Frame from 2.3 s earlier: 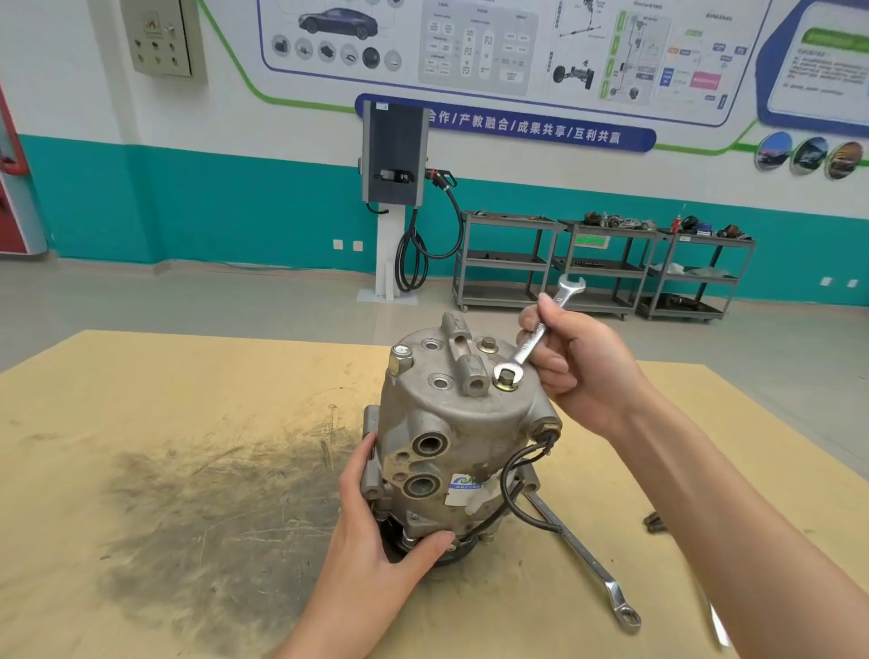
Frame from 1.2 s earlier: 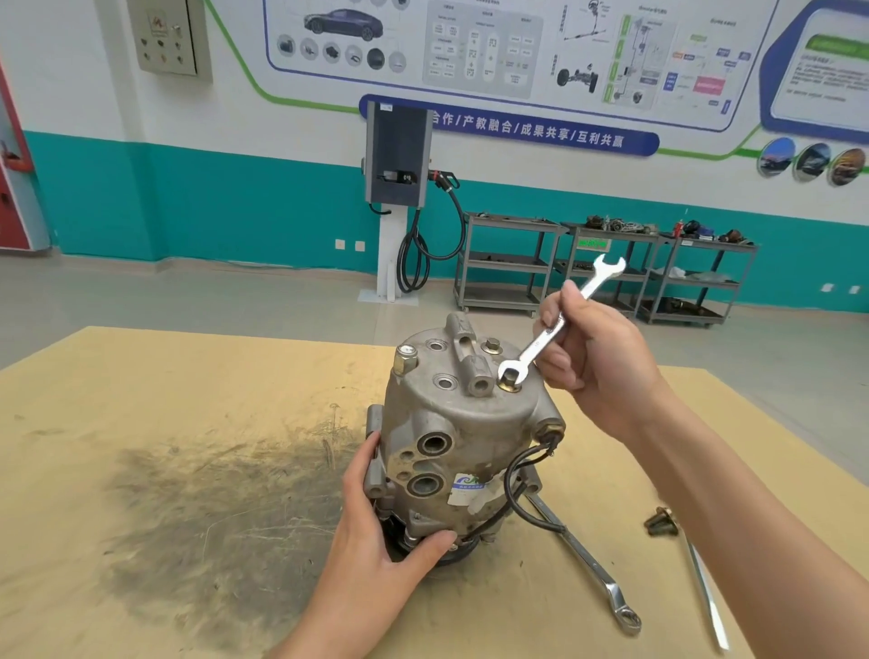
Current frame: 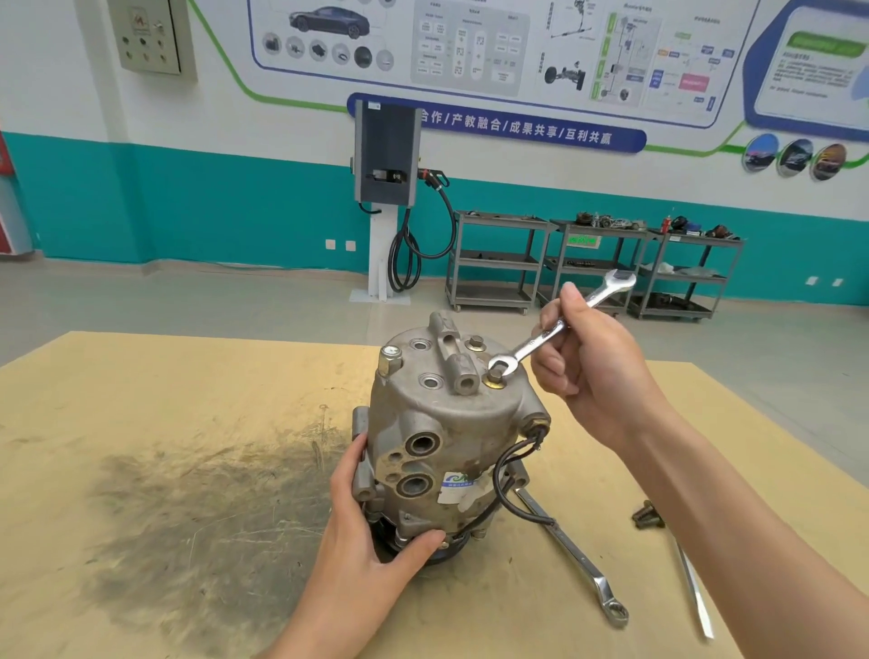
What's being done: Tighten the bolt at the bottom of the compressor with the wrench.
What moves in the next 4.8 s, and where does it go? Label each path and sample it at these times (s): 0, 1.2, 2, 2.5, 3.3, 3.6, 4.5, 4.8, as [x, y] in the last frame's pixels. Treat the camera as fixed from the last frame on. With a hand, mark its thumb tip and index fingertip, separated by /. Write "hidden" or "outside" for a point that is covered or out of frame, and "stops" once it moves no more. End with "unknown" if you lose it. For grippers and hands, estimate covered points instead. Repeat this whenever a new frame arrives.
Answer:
silver open-end wrench: [559, 325] [602, 506] [592, 538] stops
left hand: [436, 531]/[358, 441] [443, 544]/[361, 438] [446, 542]/[349, 431] [450, 569]/[337, 436] [395, 508]/[326, 421] [398, 514]/[325, 420] [423, 541]/[337, 419] [422, 532]/[321, 418]
right hand: [562, 285]/[543, 326] [574, 477]/[614, 515] [406, 336]/[459, 278] [439, 344]/[441, 290] [398, 329]/[423, 320] [430, 335]/[419, 313] [467, 316]/[463, 294] [483, 332]/[457, 286]

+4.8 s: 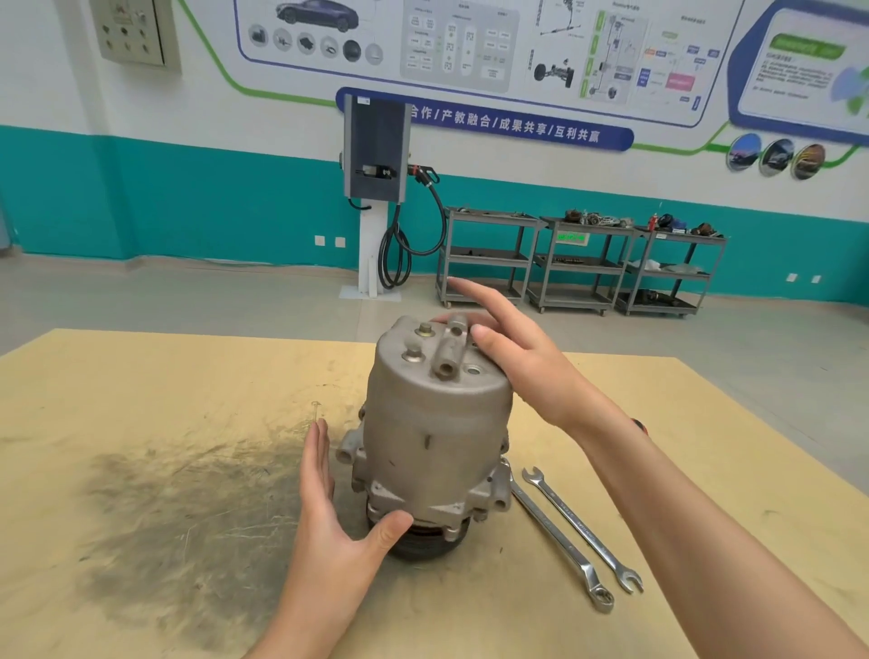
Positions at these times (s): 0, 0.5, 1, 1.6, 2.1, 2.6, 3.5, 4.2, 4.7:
silver open-end wrench: [580, 527] [580, 527] [580, 527] [580, 527] [580, 527] [580, 527] [580, 527] [586, 481] [551, 300]
dark hex bolt: hidden [630, 505] [630, 505] [634, 504] [599, 373] [498, 327] [489, 340] stops
left hand: [416, 522]/[315, 413] [416, 520]/[347, 416] [410, 498]/[351, 412] [412, 500]/[353, 417] [405, 505]/[352, 419] [414, 505]/[351, 414] [410, 502]/[355, 415] [410, 496]/[354, 418] [417, 508]/[354, 414]
right hand: [474, 328]/[449, 283] [522, 309]/[490, 284] [636, 473]/[614, 460] [627, 495]/[625, 487] [601, 374]/[597, 357] [485, 325]/[506, 315] [547, 331]/[526, 326] [567, 473]/[584, 486] [547, 296]/[538, 297]

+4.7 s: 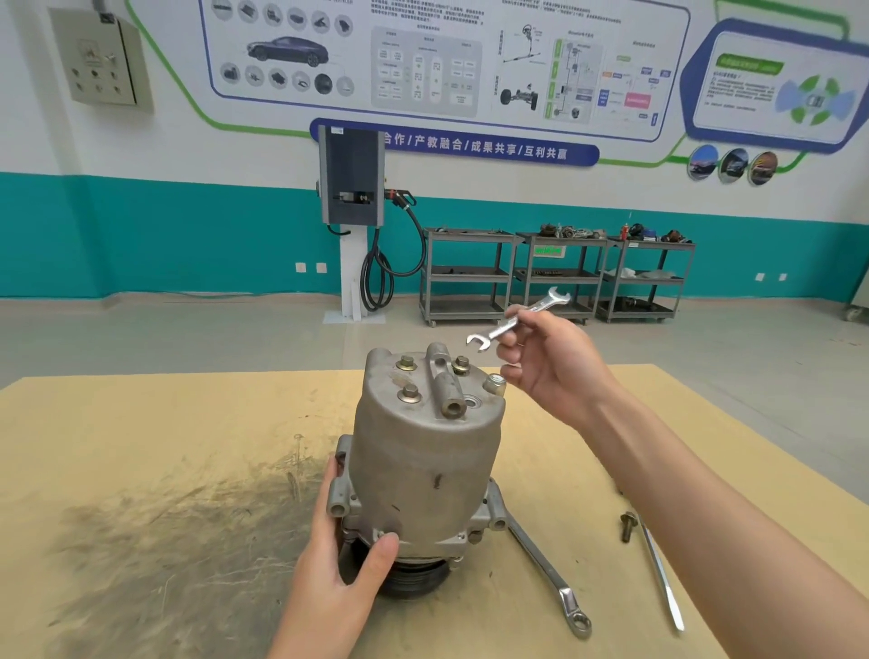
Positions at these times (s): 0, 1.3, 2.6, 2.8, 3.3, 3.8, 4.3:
silver open-end wrench: [517, 321] [552, 320] [510, 352] [508, 351] [545, 336] [573, 312] [534, 339]
right hand: [516, 316]/[507, 317] [542, 310]/[514, 326] [493, 341]/[487, 341] [490, 338]/[485, 339] [503, 325]/[512, 341] [539, 290]/[523, 315] [523, 318]/[498, 339]

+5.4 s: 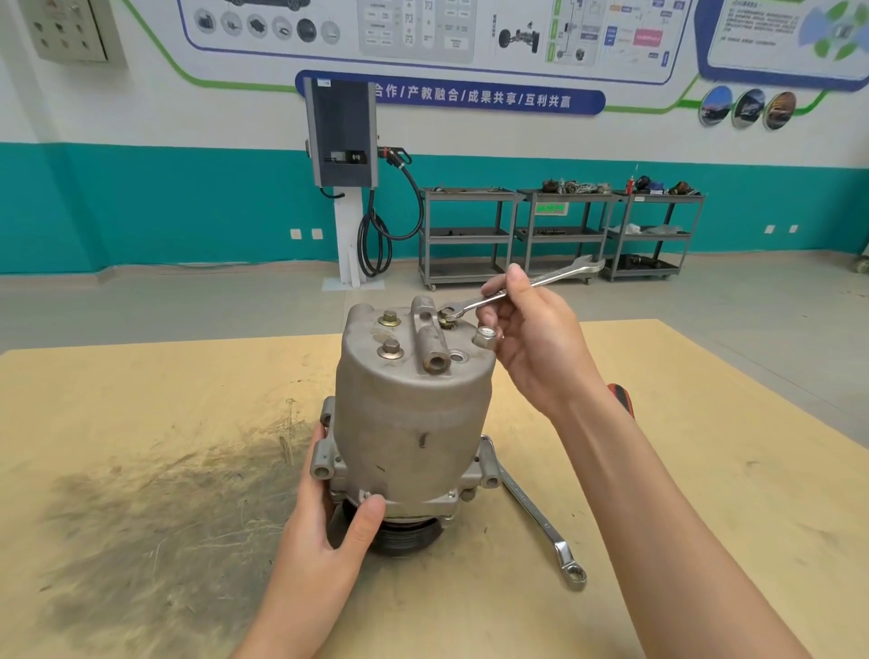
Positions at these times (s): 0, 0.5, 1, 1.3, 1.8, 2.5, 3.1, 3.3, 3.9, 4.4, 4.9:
silver open-end wrench: [520, 288] [562, 260] [527, 284] [527, 281] [516, 296] [511, 302] [520, 294] [510, 303] [529, 289] [540, 273] [525, 264]
right hand: [510, 266]/[481, 290] [518, 243]/[502, 275] [520, 260]/[493, 284] [516, 260]/[487, 288] [507, 277]/[487, 295] [506, 283]/[485, 295] [509, 276]/[486, 293] [507, 280]/[484, 298] [522, 264]/[492, 292] [521, 254]/[493, 286] [465, 267]/[474, 293]

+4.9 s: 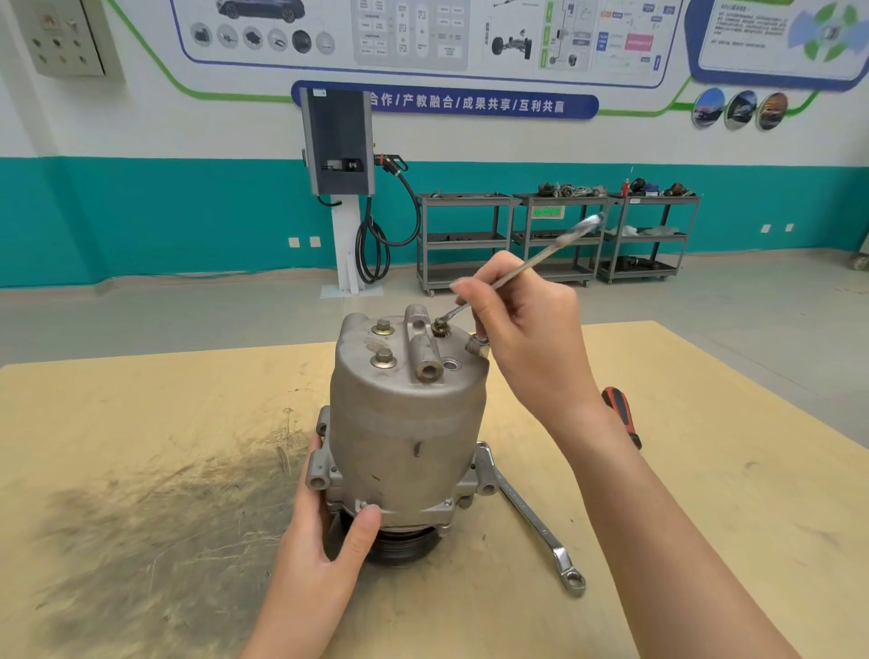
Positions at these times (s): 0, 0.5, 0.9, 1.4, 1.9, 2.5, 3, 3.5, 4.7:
silver open-end wrench: [516, 272] [517, 271] [533, 284] [509, 299] [512, 301] [505, 303] [505, 276] [514, 298] [542, 325]
right hand: [456, 276]/[466, 301] [465, 261]/[464, 291] [532, 259]/[488, 292] [506, 274]/[474, 298] [516, 275]/[483, 297] [506, 276]/[475, 303] [457, 274]/[464, 297] [519, 270]/[486, 296] [516, 298]/[499, 326]

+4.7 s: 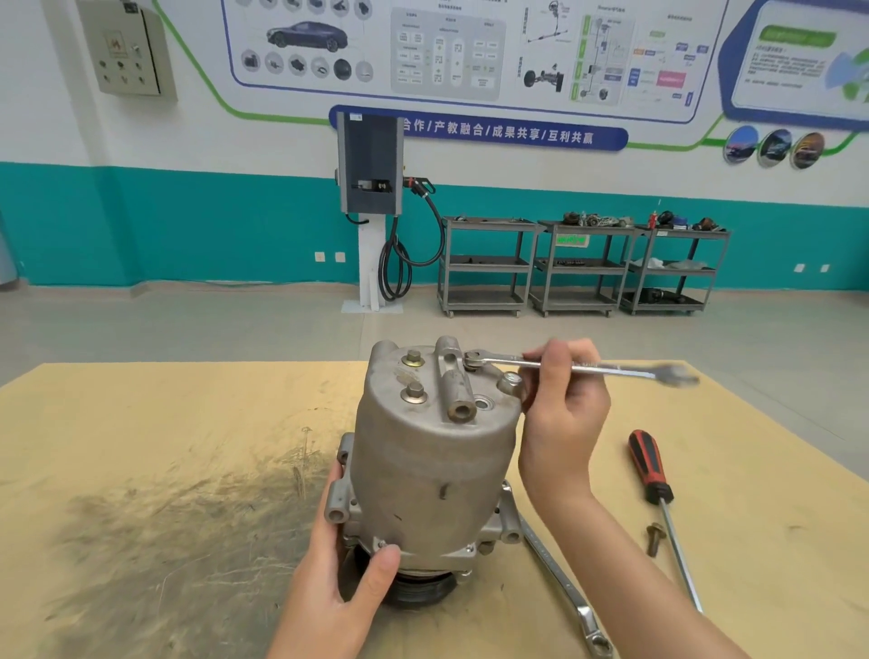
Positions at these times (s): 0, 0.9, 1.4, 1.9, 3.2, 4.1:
silver open-end wrench: [577, 367] [530, 329] [559, 329] [586, 306] [511, 325] [530, 333]
right hand: [551, 336]/[532, 364] [528, 302]/[512, 326] [548, 301]/[515, 337] [556, 281]/[517, 324] [509, 300]/[492, 325] [536, 304]/[510, 330]

